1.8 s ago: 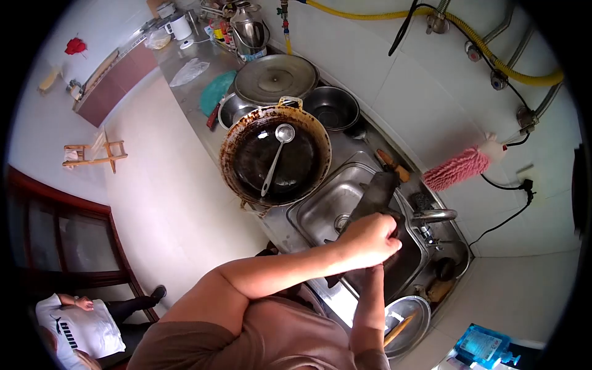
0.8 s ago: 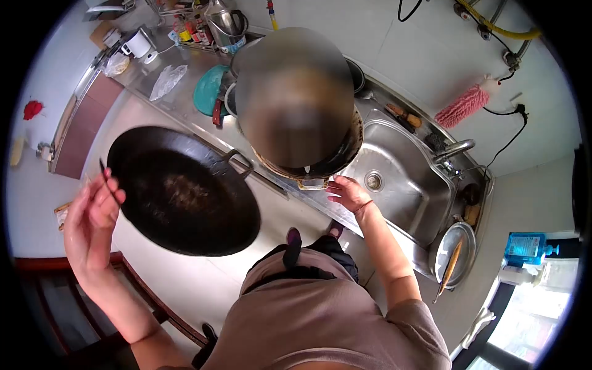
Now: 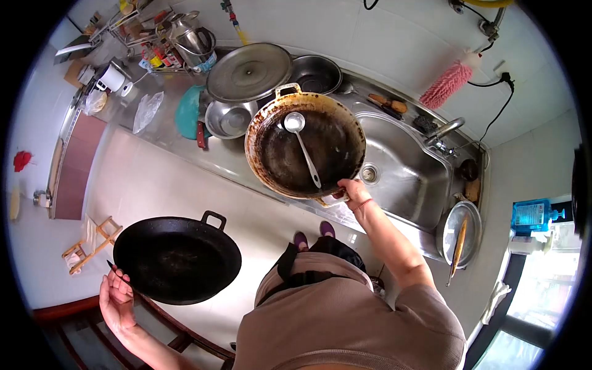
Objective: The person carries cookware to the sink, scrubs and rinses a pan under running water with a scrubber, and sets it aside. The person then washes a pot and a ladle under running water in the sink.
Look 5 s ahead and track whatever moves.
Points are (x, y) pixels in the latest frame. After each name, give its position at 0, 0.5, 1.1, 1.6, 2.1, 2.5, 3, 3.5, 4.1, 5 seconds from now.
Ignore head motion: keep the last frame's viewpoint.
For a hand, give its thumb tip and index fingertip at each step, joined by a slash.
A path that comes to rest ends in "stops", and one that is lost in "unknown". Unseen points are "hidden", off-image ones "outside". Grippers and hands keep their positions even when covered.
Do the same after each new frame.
black two-handled pan: (178, 260) (201, 225) (228, 194) (304, 155) (413, 139) (417, 155) (283, 175) (162, 168) (95, 176) (69, 173)
stained yellow pot: (305, 146) (380, 156) (380, 168) (383, 166) (378, 177) (378, 177) (378, 177) hidden hidden hidden
steel ladle: (302, 142) (375, 153) (375, 169) (376, 168) hidden hidden hidden hidden hidden hidden
left hand: (104, 276)/(113, 268) (113, 248)/(124, 237) (128, 211)/(144, 201) (277, 113)/(284, 120) (466, 146)/(450, 151) (473, 199)/(462, 191) (284, 142)/(276, 159) (114, 194)/(118, 200) (82, 205)/(85, 207) (62, 188)/(63, 190)
right hand: (339, 181)/(337, 180) (410, 193)/(409, 193) (409, 190)/(408, 191) (395, 165)/(404, 150) (382, 156)/(372, 157) (383, 161)/(375, 161) (369, 153)/(369, 149) (224, 111)/(225, 113) (112, 131)/(113, 132) (76, 148)/(76, 149)

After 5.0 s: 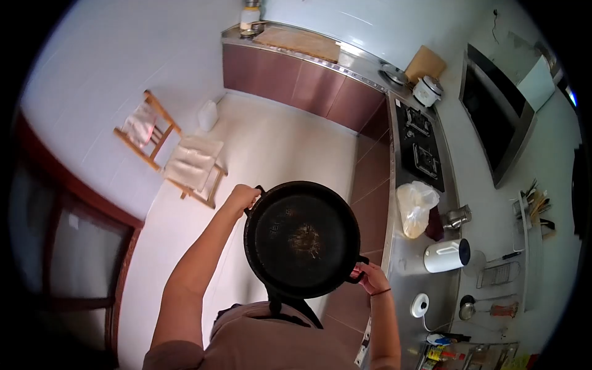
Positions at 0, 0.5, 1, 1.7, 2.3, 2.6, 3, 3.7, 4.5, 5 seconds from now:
black two-handled pan: (302, 240) (309, 134) (351, 109) (360, 108) (354, 116) (352, 127) (350, 139) (349, 114) hidden hidden
mauve cabinet door: (354, 104) (354, 104) (354, 104) (359, 103) (357, 99) (363, 104) (380, 112) (383, 99) stops
left hand: (259, 192)/(256, 199) (269, 111)/(268, 113) (328, 88)/(324, 90) (348, 80)/(346, 81) (351, 78)/(352, 78) (352, 91)/(357, 92) (382, 113)/(385, 114) (329, 96)/(331, 99) (321, 86)/(323, 91) (338, 88)/(339, 92)
right hand: (360, 264)/(358, 266) (351, 147)/(350, 149) (373, 125)/(372, 126) (370, 116)/(370, 116) (360, 121)/(360, 120) (357, 132)/(356, 132) (349, 141)/(348, 142) (349, 121)/(348, 122) (348, 114)/(349, 115) (348, 116)/(350, 119)

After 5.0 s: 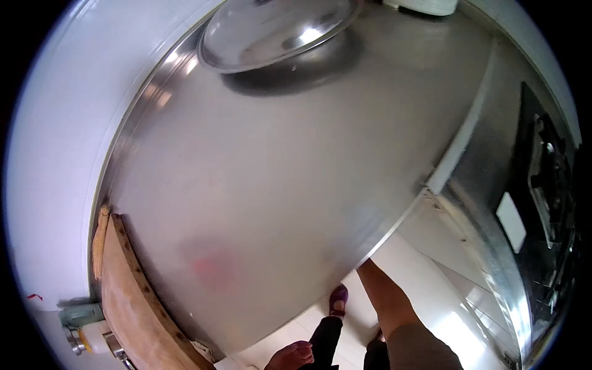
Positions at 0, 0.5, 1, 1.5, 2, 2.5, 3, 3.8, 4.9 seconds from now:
mauve cabinet door: (435, 233) (437, 240) (430, 242) (378, 265) (325, 244) (325, 244) (325, 244) hidden hidden
shiny steel lid with black knob: (278, 31) (278, 31) (272, 29) (236, 4) (165, 41) outside hidden hidden hidden
left hand: (295, 346)/(311, 345) (356, 319)/(388, 296) (260, 49)/(264, 53) (153, 13)/(147, 17) unknown
right hand: (335, 234)/(340, 224) (462, 277)/(468, 274) (468, 276)/(473, 272) (373, 344)/(376, 335) (395, 364)/(393, 357) unknown

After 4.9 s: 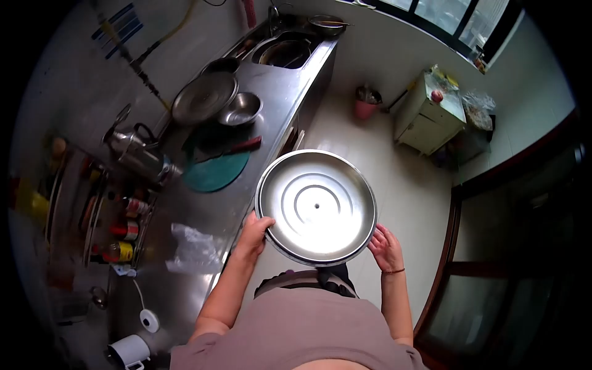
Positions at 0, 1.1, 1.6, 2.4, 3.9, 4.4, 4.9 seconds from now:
steel ladle: hidden (284, 65) (284, 65) (284, 61) (274, 66) (283, 49) (285, 56)
shiny steel lid with black knob: (316, 206) (286, 79) (281, 77) (284, 70) (260, 88) (269, 80) (283, 80)
left hand: (273, 220)/(275, 209) (277, 80)/(272, 80) (287, 78)/(282, 80) (298, 68)/(291, 77) (308, 83)/(300, 98) (299, 77)/(291, 86) (305, 80)/(298, 85)
right hand: (386, 228)/(376, 225) (351, 67)/(349, 69) (319, 43)/(317, 44) (304, 45)/(301, 46) (300, 40)/(296, 40) (315, 30)/(308, 32) (308, 40)/(304, 40)

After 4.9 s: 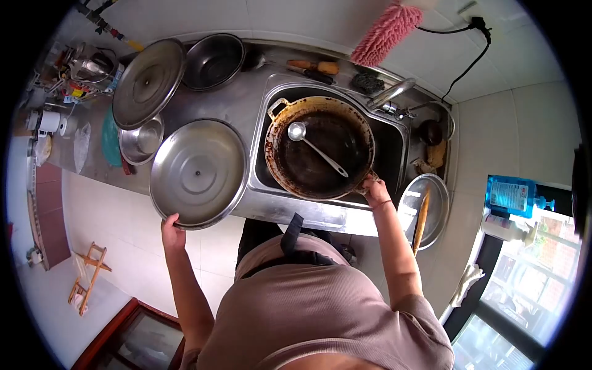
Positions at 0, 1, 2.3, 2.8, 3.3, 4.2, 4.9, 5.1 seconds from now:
shiny steel lid with black knob: (199, 173) (205, 152) stops
steel wool scrubber: (367, 82) (367, 82) (358, 80) (360, 85) (315, 152) (325, 146) (321, 135) (323, 142)
chrome faucet handle: (405, 113) (399, 119) (396, 101) stops
left hand: (175, 216)/(175, 205) (184, 199)/(192, 194) (331, 139)/(329, 140) (326, 149)/(324, 152) (308, 152)/(308, 149) (300, 161)/(298, 157) (301, 160)/(299, 157) (295, 164)/(295, 158)
right hand: (363, 184)/(362, 176) (396, 111)/(397, 112) (355, 81)/(362, 68) (354, 85)/(359, 77) (319, 151)/(311, 138) (334, 133)/(332, 137) (323, 136)/(323, 130) (321, 132)/(321, 131)

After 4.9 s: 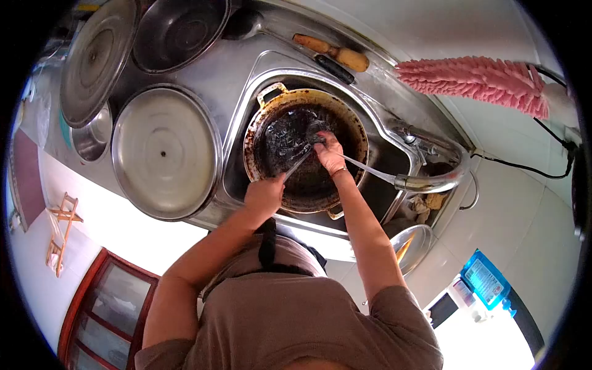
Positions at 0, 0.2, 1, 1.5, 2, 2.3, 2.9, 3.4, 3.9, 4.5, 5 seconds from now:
steel ladle: (304, 158) (306, 164) (300, 155) (297, 160) (302, 151) (304, 149) (311, 150) (316, 139) (321, 136) (316, 123) (309, 157)
steel wool scrubber: (316, 135) (317, 144) (320, 140) (309, 139) (333, 134) (323, 144) (316, 143) (316, 164) (320, 172) (329, 186) (326, 132)
left hand: (283, 185)/(282, 178) (274, 190)/(276, 180) (285, 184)/(285, 171) (277, 184)/(280, 170) (277, 188)/(278, 172) (289, 178)/(289, 165) (301, 170)/(307, 175) (318, 105)/(307, 106) (326, 99)/(316, 102) (318, 133)/(317, 146) (309, 165)/(311, 173)
right hand: (318, 145)/(321, 135) (317, 138)/(317, 134) (320, 143)/(323, 134) (310, 145)/(312, 133) (328, 135)/(329, 129) (321, 153)/(325, 144) (324, 129)/(316, 126) (313, 158)/(311, 148) (320, 163)/(319, 155) (323, 188)/(328, 177) (327, 147)/(326, 138)

